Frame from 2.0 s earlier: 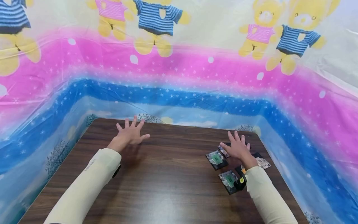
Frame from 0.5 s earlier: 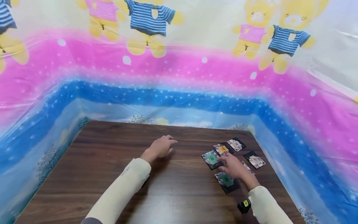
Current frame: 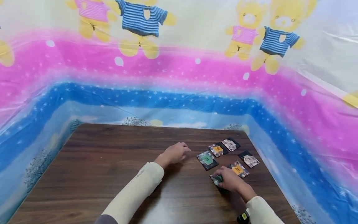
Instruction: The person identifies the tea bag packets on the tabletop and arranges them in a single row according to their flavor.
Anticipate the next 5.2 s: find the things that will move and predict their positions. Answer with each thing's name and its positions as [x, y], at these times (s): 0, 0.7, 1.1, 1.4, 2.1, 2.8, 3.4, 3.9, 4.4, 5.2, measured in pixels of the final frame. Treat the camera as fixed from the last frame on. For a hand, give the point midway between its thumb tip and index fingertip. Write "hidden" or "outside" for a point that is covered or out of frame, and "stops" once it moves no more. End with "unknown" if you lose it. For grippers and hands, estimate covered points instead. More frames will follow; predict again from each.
green-label tea packet: [207, 160] [210, 162] [209, 163] [208, 163] [198, 162] [180, 159] [159, 156] [141, 154] [128, 155] [114, 158]
left hand: [185, 152] [206, 161] [207, 161] [205, 162] [196, 161] [178, 157] [159, 154] [141, 153] [129, 154] [114, 156]

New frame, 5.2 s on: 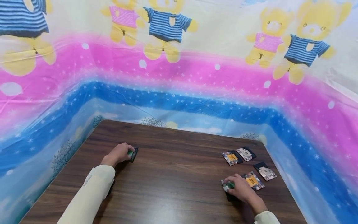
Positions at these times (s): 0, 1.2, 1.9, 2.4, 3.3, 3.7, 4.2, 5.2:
green-label tea packet: [230, 185] [201, 169] [181, 164] [168, 160] [152, 158] [150, 158] [153, 158] [153, 158]
right hand: [220, 183] [192, 165] [174, 159] [162, 156] [147, 153] [145, 152] [161, 146] [211, 152]

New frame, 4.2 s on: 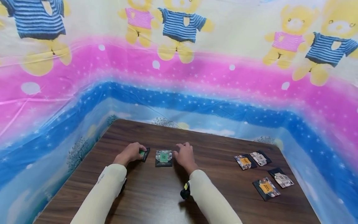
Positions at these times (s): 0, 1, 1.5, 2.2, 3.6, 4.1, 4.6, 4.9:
orange-label tea packet: [245, 162] [245, 162] [244, 161] [244, 162] [234, 163] [225, 162] [215, 161] [208, 160]
right hand: [172, 147] [223, 154] [234, 158] [234, 160] [225, 160] [216, 158] [207, 157] [200, 157]

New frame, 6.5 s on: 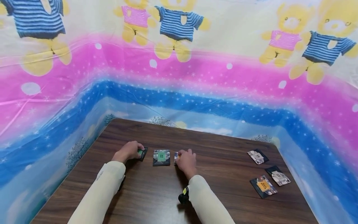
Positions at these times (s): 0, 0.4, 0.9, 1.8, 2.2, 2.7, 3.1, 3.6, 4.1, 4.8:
orange-label tea packet: [263, 186] [263, 186] [263, 186] [263, 186] [263, 186] [264, 187] [264, 186] [256, 180] [246, 173] [227, 167]
right hand: [174, 154] [176, 154] [185, 153] [233, 162] [248, 171] [252, 177] [251, 175] [244, 171] [235, 168] [217, 162]

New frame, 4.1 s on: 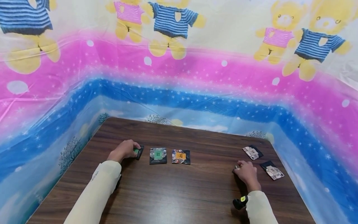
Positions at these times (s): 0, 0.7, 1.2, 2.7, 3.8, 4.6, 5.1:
orange-label tea packet: [241, 169] [223, 164] [212, 162] [201, 159] stops
right hand: [231, 164] [213, 159] [202, 158] [190, 156] [230, 151] [263, 163] [266, 165]

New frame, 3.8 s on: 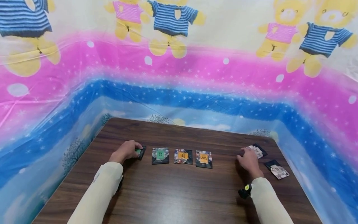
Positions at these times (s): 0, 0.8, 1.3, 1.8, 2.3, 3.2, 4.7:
white-label tea packet: [277, 169] [276, 168] [275, 168] [273, 168] [269, 169] [254, 168] [228, 162]
right hand: [233, 151] [268, 162] [271, 164] [266, 165] [262, 165] [246, 164] [220, 159]

